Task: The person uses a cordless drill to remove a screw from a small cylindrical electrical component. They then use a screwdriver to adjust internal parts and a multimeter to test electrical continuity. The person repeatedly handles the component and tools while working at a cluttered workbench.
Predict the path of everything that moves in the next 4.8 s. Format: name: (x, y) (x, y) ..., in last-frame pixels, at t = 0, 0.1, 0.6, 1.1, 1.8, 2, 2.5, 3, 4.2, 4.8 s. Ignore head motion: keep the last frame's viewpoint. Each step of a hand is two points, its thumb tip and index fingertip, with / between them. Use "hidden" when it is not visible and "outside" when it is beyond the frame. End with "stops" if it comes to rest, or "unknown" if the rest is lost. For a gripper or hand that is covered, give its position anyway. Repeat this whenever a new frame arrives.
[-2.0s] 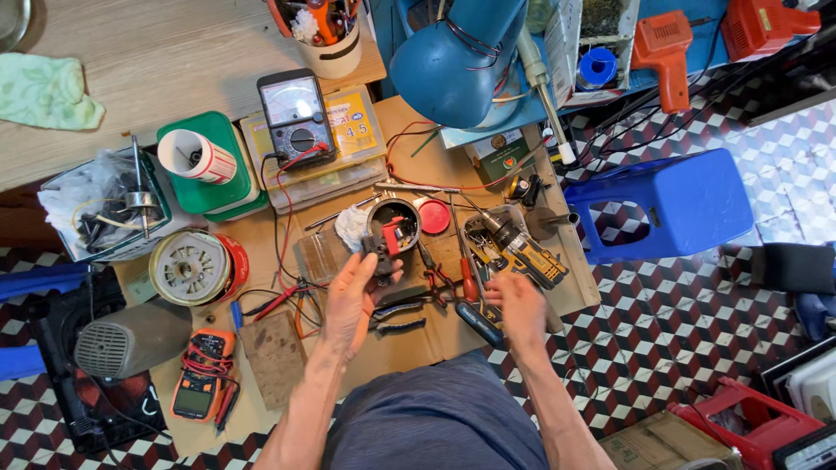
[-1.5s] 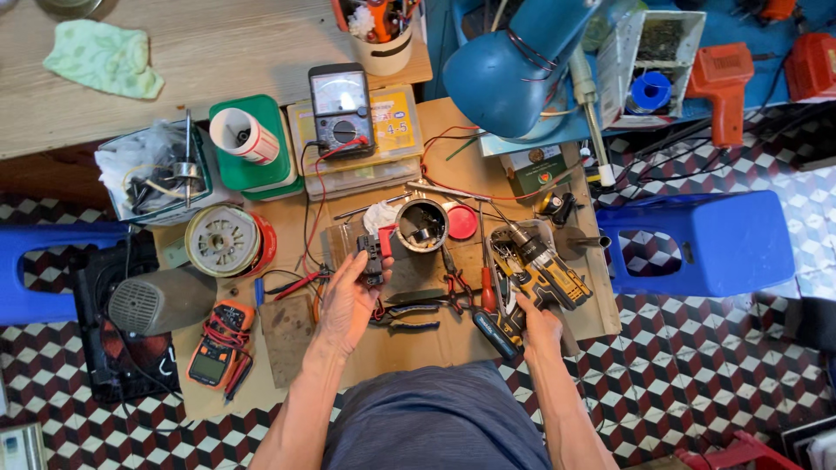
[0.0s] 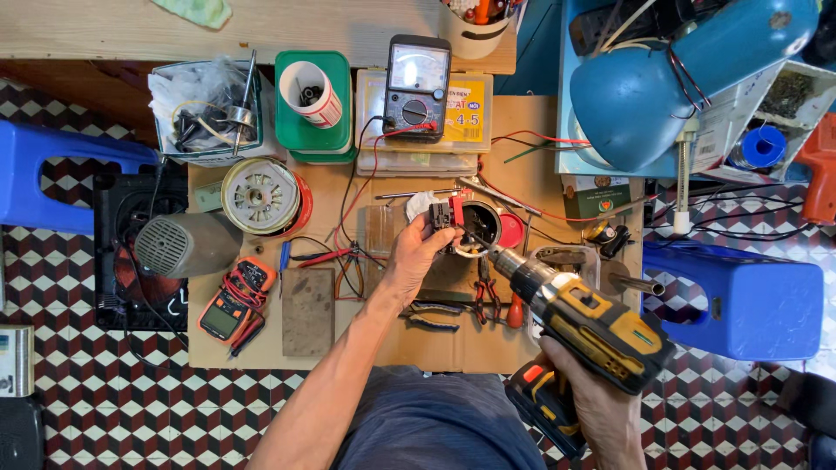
black switch with red trigger: (445, 215) (442, 214) (440, 211) (445, 215) (450, 224) (450, 226) (428, 228) (384, 247) (354, 254) (394, 239)
yellow and black cordless drill: (588, 326) (577, 316) (566, 298) (561, 298) (562, 295) (557, 293) (661, 339) (618, 302) (590, 269) (590, 269)
left hand: (449, 233)/(451, 219) (449, 229)/(452, 220) (444, 226)/(444, 206) (446, 230)/(446, 209) (451, 239)/(455, 226) (454, 240)/(456, 225) (427, 231)/(434, 224) (386, 251)/(389, 241) (354, 263)/(356, 251) (396, 237)/(395, 238)
right hand: (552, 346)/(559, 330) (542, 339)/(551, 317) (530, 319)/(536, 306) (525, 329)/(524, 310) (529, 326)/(529, 316) (525, 325)/(523, 316) (646, 337)/(642, 328) (600, 299)/(596, 293) (460, 158)/(464, 144) (540, 23)/(526, 49)

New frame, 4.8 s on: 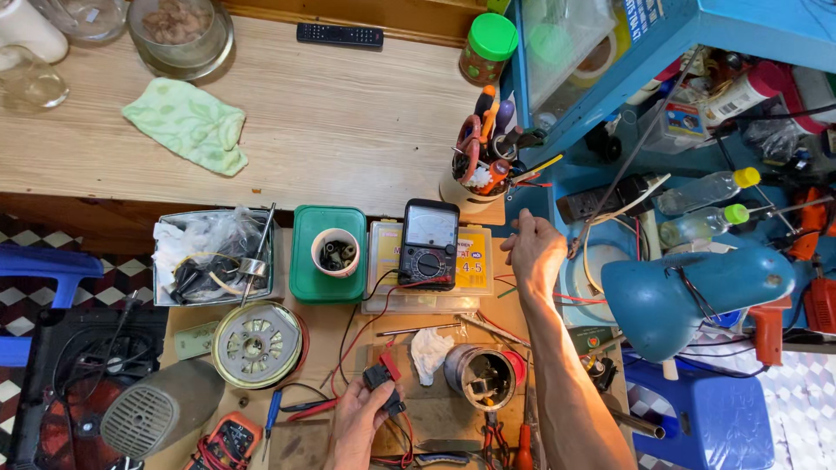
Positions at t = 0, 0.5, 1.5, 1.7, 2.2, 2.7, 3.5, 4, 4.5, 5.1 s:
black switch with red trigger: (383, 383) (378, 385) (383, 400) (385, 400) (386, 404) (388, 403) (491, 299) (534, 320) (535, 322) (550, 337)
clear tester screwdriver with red shaft: hidden hidden hidden hidden hidden hidden (562, 355) (583, 369) (573, 369) (553, 370)
left hand: (386, 382)/(381, 379) (382, 387)/(379, 380) (386, 402)/(382, 396) (388, 402)/(383, 396) (390, 403)/(384, 399) (392, 407)/(385, 400) (493, 304)/(497, 289) (534, 323)/(537, 303) (536, 325)/(538, 306) (553, 344)/(554, 330)
right hand: (525, 210)/(511, 223) (500, 199)/(506, 187) (486, 187)/(492, 187) (481, 193)/(484, 187) (474, 192)/(485, 196) (486, 171)/(501, 166) (597, 383)/(591, 366) (611, 393)/(600, 379) (603, 394)/(584, 387) (565, 381)/(558, 367)

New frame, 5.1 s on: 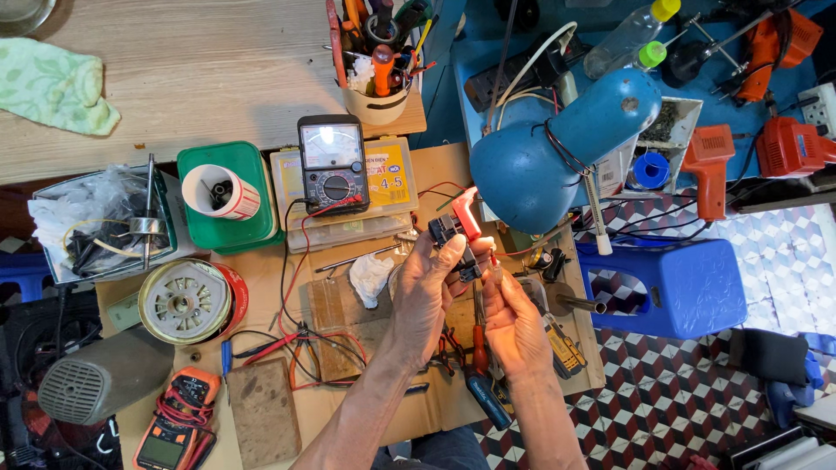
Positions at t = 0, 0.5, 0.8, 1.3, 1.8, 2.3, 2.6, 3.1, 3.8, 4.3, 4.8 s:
black switch with red trigger: (455, 236) (368, 251) (344, 293) (357, 290) (361, 287) (367, 277) (374, 272) (367, 278) (348, 269) (414, 252) (443, 249)
clear tester screwdriver with red shaft: (498, 274) (450, 233) (388, 98) (390, 80) hidden hidden hidden hidden hidden hidden hidden
small wooden-handled screwdriver: hidden hidden hidden hidden hidden hidden hidden hidden (421, 191) (481, 290) (502, 298)
left hand: (454, 243)/(462, 229) (370, 255)/(383, 246) (341, 292)/(347, 286) (355, 286)/(356, 285) (361, 284)/(362, 282) (368, 280)/(370, 274) (376, 278)/(378, 269) (368, 280)/(370, 274) (346, 270)/(353, 263) (410, 255)/(424, 240) (447, 254)/(450, 238)
right hand: (509, 283)/(503, 270) (480, 243)/(477, 233) (393, 104)/(396, 93) (383, 84)/(392, 81) (387, 84)/(392, 78) (397, 114)/(398, 100) (409, 96)/(411, 84) (419, 104)/(425, 102) (444, 203)/(448, 195) (508, 308)/(495, 306) (531, 314)/(518, 319)

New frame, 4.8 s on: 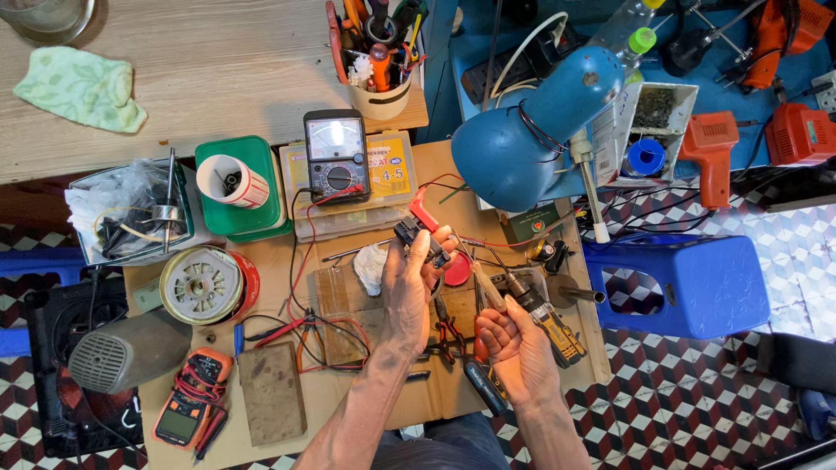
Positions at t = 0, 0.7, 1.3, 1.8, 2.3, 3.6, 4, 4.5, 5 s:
black switch with red trigger: (419, 231) (427, 237) (328, 243) (346, 261) (351, 256) (294, 152) (257, 108) (273, 106) (250, 86)
small wooden-handled screwdriver: (487, 286) (498, 288) (393, 139) (385, 76) hidden hidden hidden hidden hidden
cream cup full of hand tools: (379, 86) (379, 86) (379, 86) (379, 86) (379, 86) (348, 85) (323, 83) (315, 81) (306, 77)
left hand: (421, 234)/(428, 221) (432, 241)/(430, 223) (340, 244)/(339, 240) (354, 266)/(351, 260) (358, 256)/(353, 251) (299, 154)/(302, 150) (259, 100)/(263, 104) (276, 99)/(277, 101) (251, 78)/(247, 80)
right hand: (516, 302)/(502, 307) (527, 298)/(513, 307) (405, 145)/(409, 134) (385, 84)/(388, 71) (368, 96)/(374, 94) (346, 111)/(373, 82) (352, 130)/(351, 120) (346, 101)/(344, 72) (304, 114)/(317, 72)

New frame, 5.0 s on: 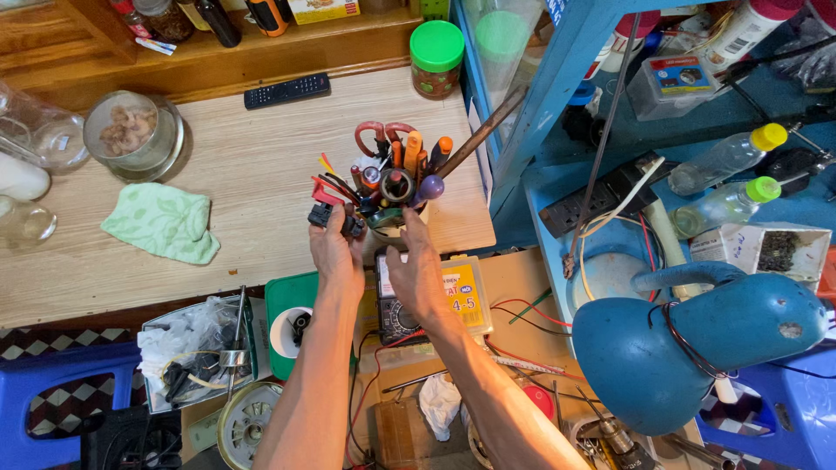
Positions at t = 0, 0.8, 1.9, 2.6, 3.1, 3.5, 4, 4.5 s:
black switch with red trigger: (334, 213) (353, 221) (357, 295) (374, 375) (382, 389) (384, 403) (403, 439) outside
yellow and black cordless drill: (624, 446) (624, 446) (624, 446) (624, 446) (624, 446) (624, 446) (624, 446) (605, 455)
cream cup full of hand tools: (395, 206) (395, 205) (384, 216) (387, 225) stops
left hand: (337, 207)/(330, 205) (363, 218)/(352, 218) (369, 298)/(368, 292) (382, 375)/(384, 363) (390, 398)/(394, 379) (387, 413)/(394, 392) (406, 457)/(410, 433) outside
right hand: (392, 247)/(407, 204) (442, 174)/(443, 162) (412, 238)/(418, 239) (394, 200)/(392, 187) (390, 189)/(396, 179) (385, 184)/(402, 183) (492, 410)/(488, 380) outside

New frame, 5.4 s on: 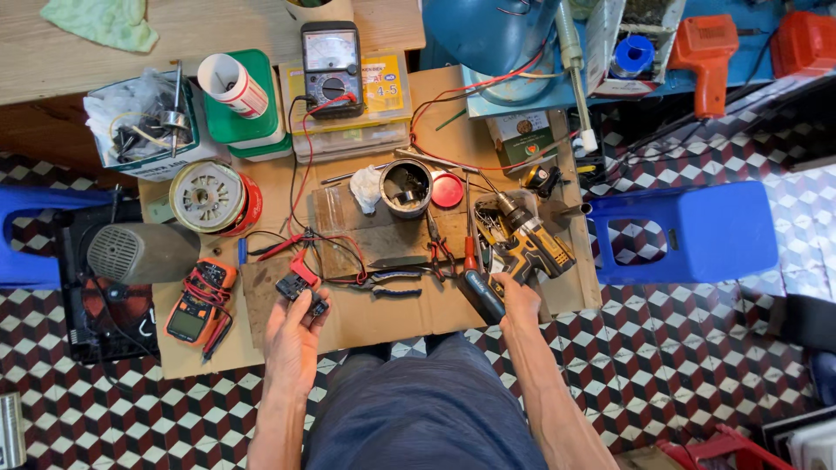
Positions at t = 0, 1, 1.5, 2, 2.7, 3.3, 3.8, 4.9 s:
black switch with red trigger: (300, 283) (386, 271) (396, 272) (399, 255) (415, 243) (425, 241) stops
yellow and black cordless drill: (533, 243) (629, 267) (586, 273) (596, 276) stops
left hand: (304, 296)/(302, 280) (387, 282)/(387, 274) (399, 281)/(397, 273) (401, 264)/(404, 258) (416, 249)/(417, 248) (428, 248)/(427, 247) stops
right hand: (495, 274)/(496, 277) (593, 297)/(590, 300) (545, 302)/(545, 304) (586, 305)/(588, 312) (522, 257)/(541, 246) (508, 278)/(524, 259) (510, 287)/(527, 268) (528, 294)/(533, 298)

